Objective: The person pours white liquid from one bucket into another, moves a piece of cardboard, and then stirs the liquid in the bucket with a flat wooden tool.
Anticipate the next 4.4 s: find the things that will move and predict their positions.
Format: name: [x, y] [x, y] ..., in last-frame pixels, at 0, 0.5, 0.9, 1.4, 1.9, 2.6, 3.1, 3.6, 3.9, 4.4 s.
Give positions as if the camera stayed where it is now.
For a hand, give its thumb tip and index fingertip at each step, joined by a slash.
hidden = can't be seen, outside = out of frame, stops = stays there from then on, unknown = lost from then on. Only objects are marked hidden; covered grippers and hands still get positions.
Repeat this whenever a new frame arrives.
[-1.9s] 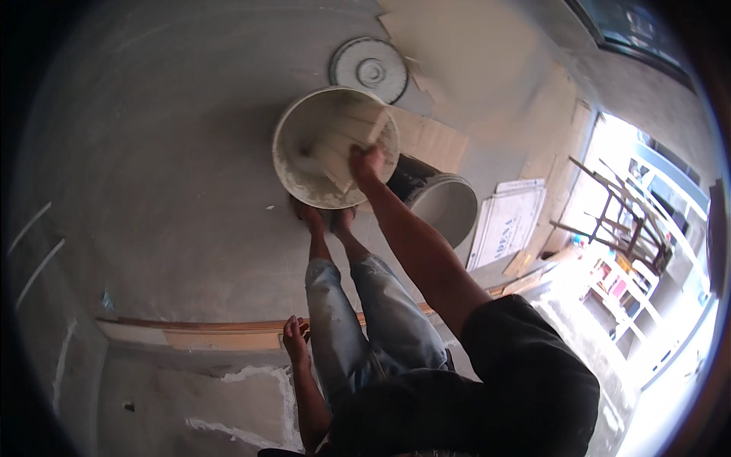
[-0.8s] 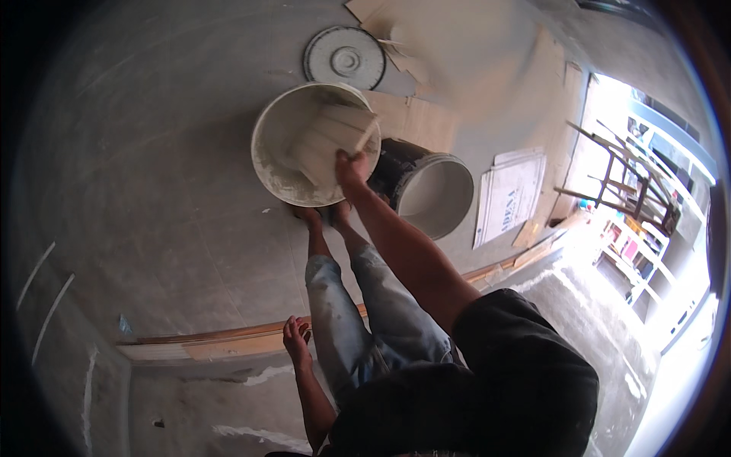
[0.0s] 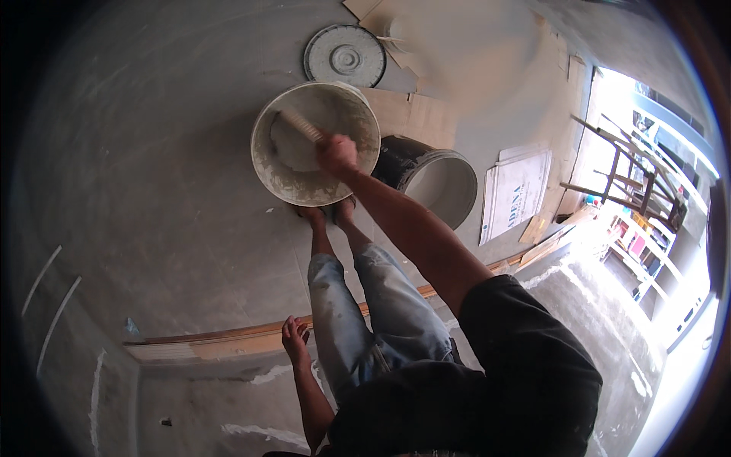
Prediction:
flat ribbed stirring board: [305, 129] [327, 128] [309, 152] [303, 125] [319, 126] [314, 129] [312, 123] [319, 170] [309, 131] [313, 132]
left hand: [289, 320]/[294, 317] [294, 320]/[299, 316] [297, 318]/[302, 314] [298, 318]/[304, 314] [302, 317]/[307, 312] [305, 319]/[309, 314] [300, 318]/[306, 314] [297, 320]/[302, 316] [295, 321]/[300, 316] [287, 319]/[291, 316]
right hand: [323, 150]/[318, 137] [334, 137]/[338, 124] [323, 174]/[305, 171] [322, 140]/[324, 132] [337, 141]/[338, 129] [328, 143]/[331, 131] [331, 140]/[327, 125] [342, 188]/[321, 185] [325, 149]/[324, 137] [328, 158]/[325, 140]

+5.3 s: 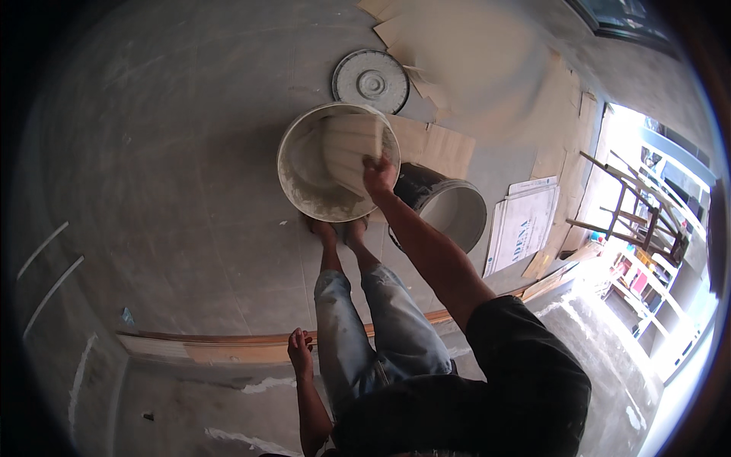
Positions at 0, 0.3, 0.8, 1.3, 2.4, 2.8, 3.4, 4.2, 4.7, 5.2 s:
flat ribbed stirring board: [352, 150] [359, 152] [343, 176] [358, 143] [319, 179] [357, 160] [340, 157] [356, 149] [343, 161] [343, 140]
left hand: [297, 330]/[301, 328] [299, 332]/[302, 329] [299, 334]/[302, 331] [290, 333]/[292, 331] [303, 338]/[308, 335] [306, 331]/[310, 328] [313, 329]/[317, 325] [314, 327]/[322, 323] [314, 331]/[321, 326] [313, 333]/[320, 328]
right hand: [365, 160]/[366, 153] [368, 174]/[371, 160] [348, 197]/[335, 194] [357, 161]/[362, 151] [339, 188]/[325, 181] [370, 165]/[380, 156] [356, 169]/[389, 132] [366, 151]/[376, 148] [372, 179]/[410, 178] [355, 148]/[366, 138]

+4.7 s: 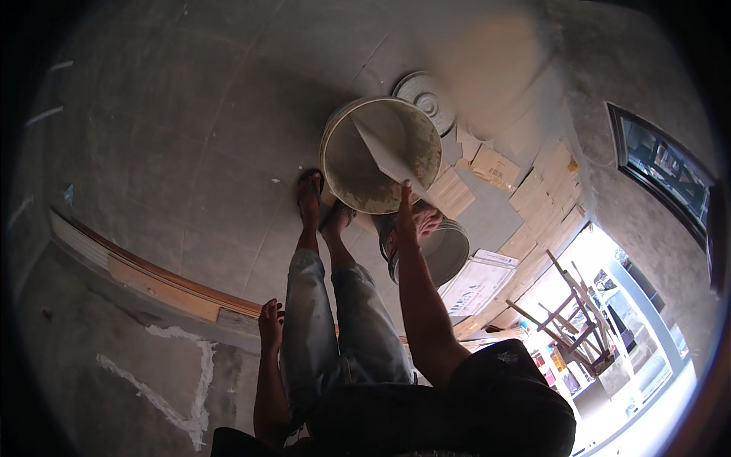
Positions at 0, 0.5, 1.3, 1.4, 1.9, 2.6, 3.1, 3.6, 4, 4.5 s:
flat ribbed stirring board: [386, 157] [395, 140] [382, 148] [385, 147] [402, 158] [360, 169] [388, 168] [381, 166] [398, 143] [363, 179]
right hand: [405, 187]/[433, 204] [403, 152]/[414, 150] [414, 166]/[451, 174] [402, 169]/[427, 159] [422, 162]/[430, 167] [367, 213]/[369, 188] [411, 181]/[437, 181] [369, 202]/[383, 178] [410, 141]/[421, 137] [379, 227]/[382, 198]

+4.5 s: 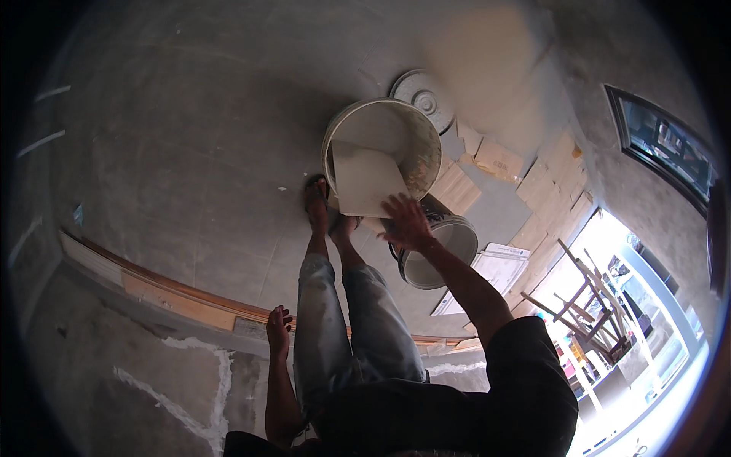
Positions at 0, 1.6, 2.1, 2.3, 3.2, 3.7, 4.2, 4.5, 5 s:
flat ribbed stirring board: [369, 181] [411, 166] [385, 163] [379, 159] [383, 163] [406, 160] [376, 163] [375, 156] [397, 153]
left hand: [277, 310]/[283, 307] [321, 262]/[320, 255] [319, 285]/[311, 279] stops
right hand: [387, 228]/[389, 199] [419, 170]/[426, 166] [389, 178]/[375, 173] [384, 172]/[372, 162] [387, 183]/[369, 173] [408, 170]/[414, 166] [380, 183]/[367, 172] [387, 172]/[378, 158] [394, 162]/[402, 155]

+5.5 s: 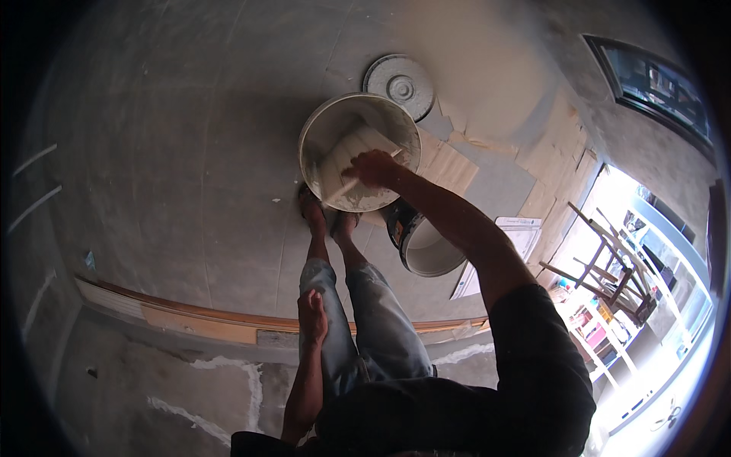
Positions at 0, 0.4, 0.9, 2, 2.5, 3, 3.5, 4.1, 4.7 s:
flat ribbed stirring board: [356, 160] [390, 157] [347, 154] [352, 155] [371, 193] [355, 144] [371, 142] [347, 135] [342, 144]
left hand: [319, 295]/[314, 290] [320, 291]/[316, 287] [316, 293]/[313, 289] [311, 296]/[308, 292] [303, 301]/[301, 297] stops
right hand: [365, 178]/[352, 171] [401, 157]/[406, 160] [363, 175]/[351, 164] [365, 176]/[353, 163] [402, 220]/[385, 203] [372, 163]/[375, 151] [376, 146]/[383, 133] [370, 155]/[370, 145] [360, 167]/[352, 152]

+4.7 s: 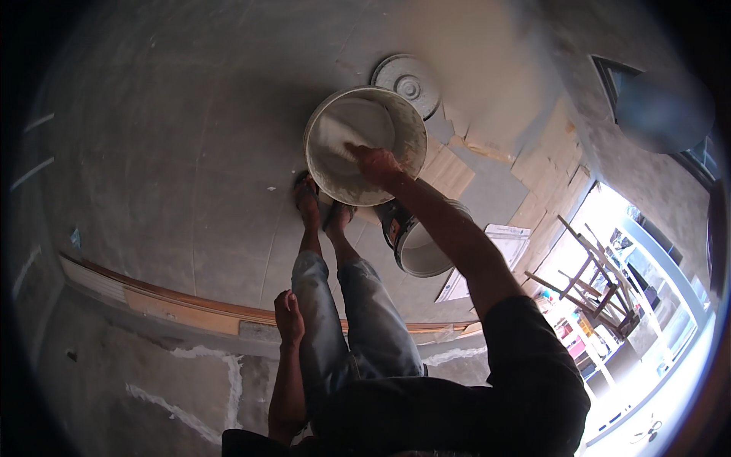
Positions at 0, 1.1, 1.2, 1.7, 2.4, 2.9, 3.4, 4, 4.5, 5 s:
flat ribbed stirring board: [340, 137] [439, 157] [441, 156] [379, 162] [380, 156] [348, 156] [373, 133] [343, 146] [373, 121] [355, 120]
left hand: [290, 297]/[288, 292] [295, 299]/[292, 293] [295, 299]/[293, 294] [296, 300]/[293, 295] [286, 304]/[284, 299] [283, 301]/[281, 296] stops
right hand: [357, 161]/[350, 146] [477, 177]/[477, 166] [477, 174]/[478, 164] [416, 177]/[402, 165] [399, 153]/[401, 156] [353, 176]/[340, 165] [377, 146]/[381, 146] [358, 163]/[349, 155] [382, 138]/[385, 134] [364, 152]/[363, 138]

